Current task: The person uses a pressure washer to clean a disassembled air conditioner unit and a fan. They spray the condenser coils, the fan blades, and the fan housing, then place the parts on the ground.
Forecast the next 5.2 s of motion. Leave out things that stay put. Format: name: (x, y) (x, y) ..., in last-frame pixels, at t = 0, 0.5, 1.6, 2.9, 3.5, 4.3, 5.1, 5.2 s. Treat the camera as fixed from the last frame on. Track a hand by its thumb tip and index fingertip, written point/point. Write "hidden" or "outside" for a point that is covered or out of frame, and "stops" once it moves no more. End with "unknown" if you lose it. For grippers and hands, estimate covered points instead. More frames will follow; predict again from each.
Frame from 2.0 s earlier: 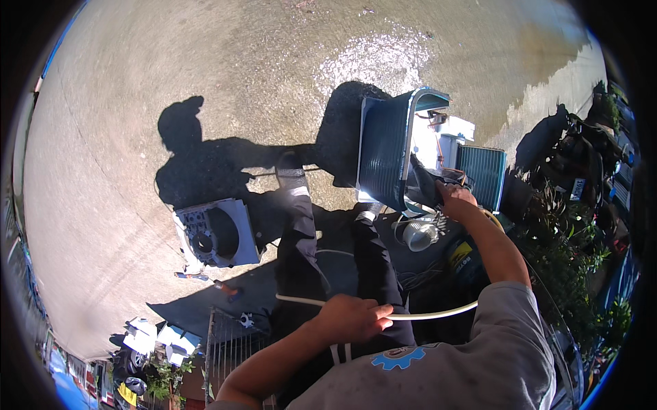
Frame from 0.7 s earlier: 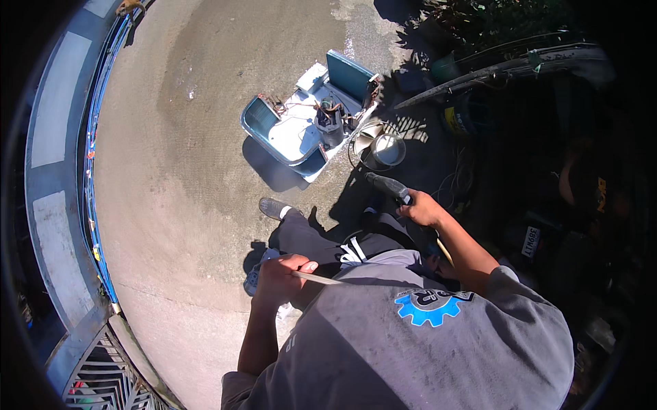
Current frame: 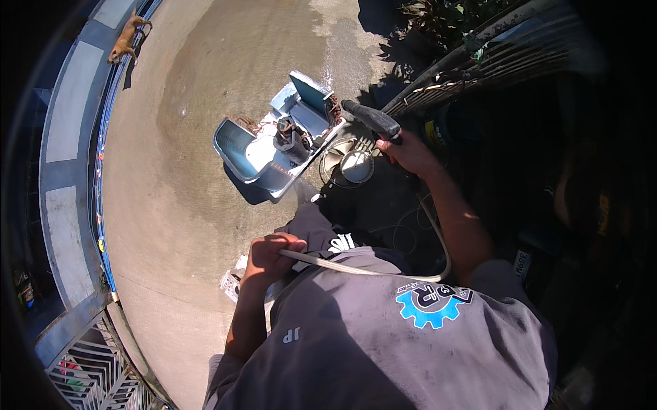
black pressure washer spray gun: (374, 121) (382, 35) (396, 39) (375, 32) (374, 38) (359, 33) (351, 34) (350, 34)
cream pressure washer hose: (364, 272) (363, 141) (407, 89) (384, 107) (399, 105) (395, 106) (395, 112) (397, 111)
left hand: (303, 245)/(299, 248) (294, 198)/(287, 187) (348, 141)/(342, 153) (355, 153)/(353, 156) (353, 163)/(367, 170) (357, 171)/(370, 177) (361, 168)/(374, 176) (363, 168)/(376, 176)
right hand: (377, 147)/(381, 143) (369, 37)/(390, 49) (405, 33)/(410, 40) (385, 25)/(385, 31) (381, 29)/(381, 34) (371, 26)/(372, 30) (363, 28)/(363, 32) (363, 28)/(363, 32)

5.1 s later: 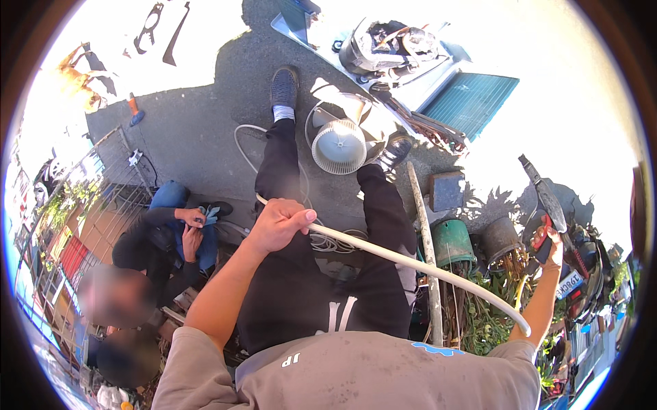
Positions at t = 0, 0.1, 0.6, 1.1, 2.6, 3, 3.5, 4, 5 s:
black pressure washer spray gun: (546, 199) (547, 198) (549, 194) (547, 192) (457, 141) (452, 101) (440, 115) (456, 115) (458, 149)
cream pressure washer hose: (416, 264) (416, 268) (424, 274) (427, 276) (195, 356) (201, 280) (210, 349) (222, 337) (175, 349)
left hand: (313, 214)/(303, 231) (313, 219)/(302, 236) (321, 226)/(310, 240) (318, 226)/(307, 243) (138, 146)/(151, 177) (133, 141)/(136, 169) (159, 190)/(164, 212) (170, 191)/(177, 209) (141, 144)/(148, 157)
right hand: (549, 228)/(542, 216) (549, 227)/(542, 216) (553, 225)/(547, 212) (549, 221)/(543, 210) (443, 150)/(463, 163) (431, 108)/(466, 121) (425, 120)/(458, 131) (436, 123)/(465, 132) (436, 191)/(480, 169)

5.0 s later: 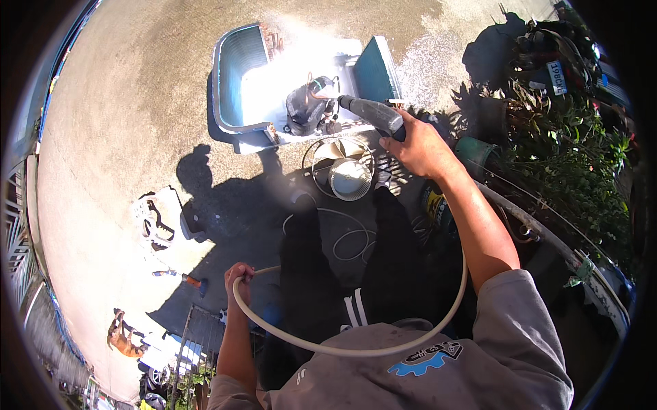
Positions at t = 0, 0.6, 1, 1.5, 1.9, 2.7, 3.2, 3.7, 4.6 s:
black pressure washer spray gun: (377, 116) (398, 119) (427, 141) (423, 144) (395, 181) (283, 116) (245, 104) (256, 61) (256, 103)
cream pressure washer hose: (359, 353) (397, 340) (412, 342) (412, 337) (401, 346) (275, 370) (218, 339) (272, 287) (255, 308)
left hand: (241, 268)/(251, 274) (269, 281)/(277, 286) (304, 278)/(311, 282) (310, 293)/(317, 296) (282, 304)/(290, 307) (202, 297)/(210, 302) (184, 287)/(194, 294) (210, 289)/(217, 296) (201, 291)/(212, 299)
right hand: (387, 139)/(395, 110) (404, 144)/(406, 127) (422, 161)/(421, 160) (417, 166)/(417, 163) (400, 192)/(402, 192) (276, 140)/(293, 128) (228, 125)/(250, 109) (254, 79)/(268, 57) (264, 120)/(271, 103)

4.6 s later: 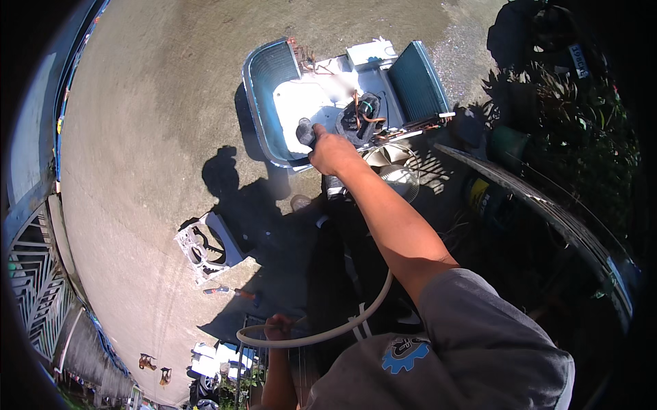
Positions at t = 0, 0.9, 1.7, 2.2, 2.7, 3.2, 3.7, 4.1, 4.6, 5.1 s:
black pressure washer spray gun: (307, 132) (387, 111) (408, 85) (325, 88) (317, 97) (381, 142) (366, 158) (363, 134) (399, 101) (316, 114)
cream pressure washer hose: (334, 332) (383, 363) (352, 355) (318, 348) (320, 354) (321, 372) (316, 377) (320, 369) (343, 342) (327, 364)
left hand: (270, 316)/(282, 323) (285, 308)/(294, 313) (236, 300)/(247, 312) (224, 306)/(233, 316) (229, 308)/(236, 316) (230, 301)/(237, 306) (227, 296)/(234, 302) (226, 289)/(232, 295) stops
right hand: (320, 151)/(322, 129) (390, 142)/(400, 110) (406, 106)/(413, 104) (326, 113)/(339, 95) (321, 127)/(332, 115) (383, 174)/(386, 161) (368, 192)/(375, 160) (373, 164)/(384, 130) (400, 125)/(410, 100) (327, 146)/(335, 107)

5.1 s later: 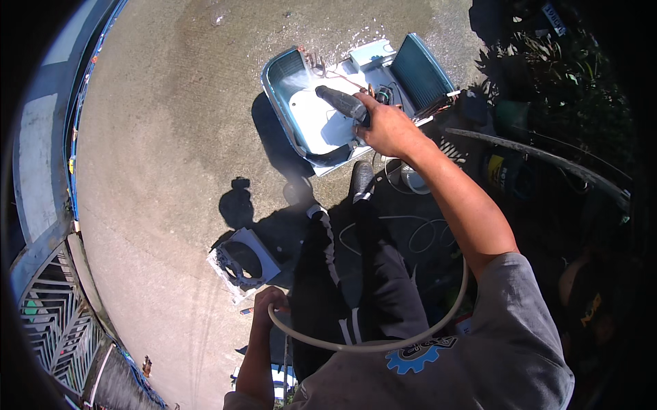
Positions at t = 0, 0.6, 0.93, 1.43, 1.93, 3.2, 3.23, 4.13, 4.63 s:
black pressure washer spray gun: (344, 102) (330, 74) (319, 74) (351, 85) (377, 78) (393, 141) (390, 140) (274, 239) (250, 216)
cream pressure washer hose: (390, 346) (372, 338) (374, 314) (386, 347) (398, 320) (409, 349) (406, 352) (267, 267) (205, 273)
left hand: (275, 293)/(283, 298) (266, 294)/(275, 302) (263, 298)/(273, 304) (270, 301)/(280, 305) (268, 298)/(277, 305) (416, 269)/(415, 261) (432, 278)/(428, 268) (259, 327)/(264, 328) (221, 278)/(207, 276)
right hand: (359, 129)/(359, 94) (331, 101)/(334, 71) (317, 95)/(319, 71) (342, 110)/(347, 77) (370, 86)/(376, 87) (430, 162)/(427, 148) (427, 164)/(424, 147) (342, 208)/(341, 207) (371, 110)/(368, 113)

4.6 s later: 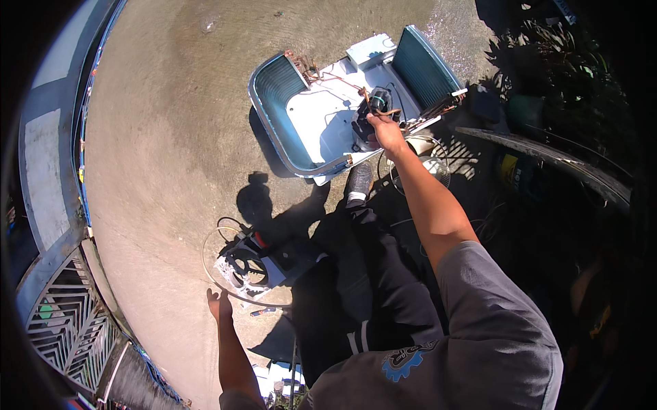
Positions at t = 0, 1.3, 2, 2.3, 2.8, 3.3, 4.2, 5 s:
cream pressure washer hose: (212, 281) (219, 238) (219, 238) (219, 238) (219, 238) (219, 238) (219, 238) hidden
air conditioner chassis with blue coils: (352, 100) (346, 106) (336, 100) (333, 101) (325, 89) (304, 85) (326, 99) (297, 177)
left hand: (224, 288)/(212, 286) (313, 174)/(319, 172) (305, 168)/(314, 170) (311, 173)/(320, 176) (332, 166)/(333, 163) (353, 173)/(350, 167) (319, 165)/(320, 162) (179, 202)/(183, 203)
right hand: (368, 115)/(367, 118) (357, 80)/(355, 89) (336, 79)/(339, 85) (319, 84)/(321, 92) (276, 107)/(283, 109) (247, 124)/(256, 118) (276, 112)/(284, 110) (277, 260)/(293, 248)

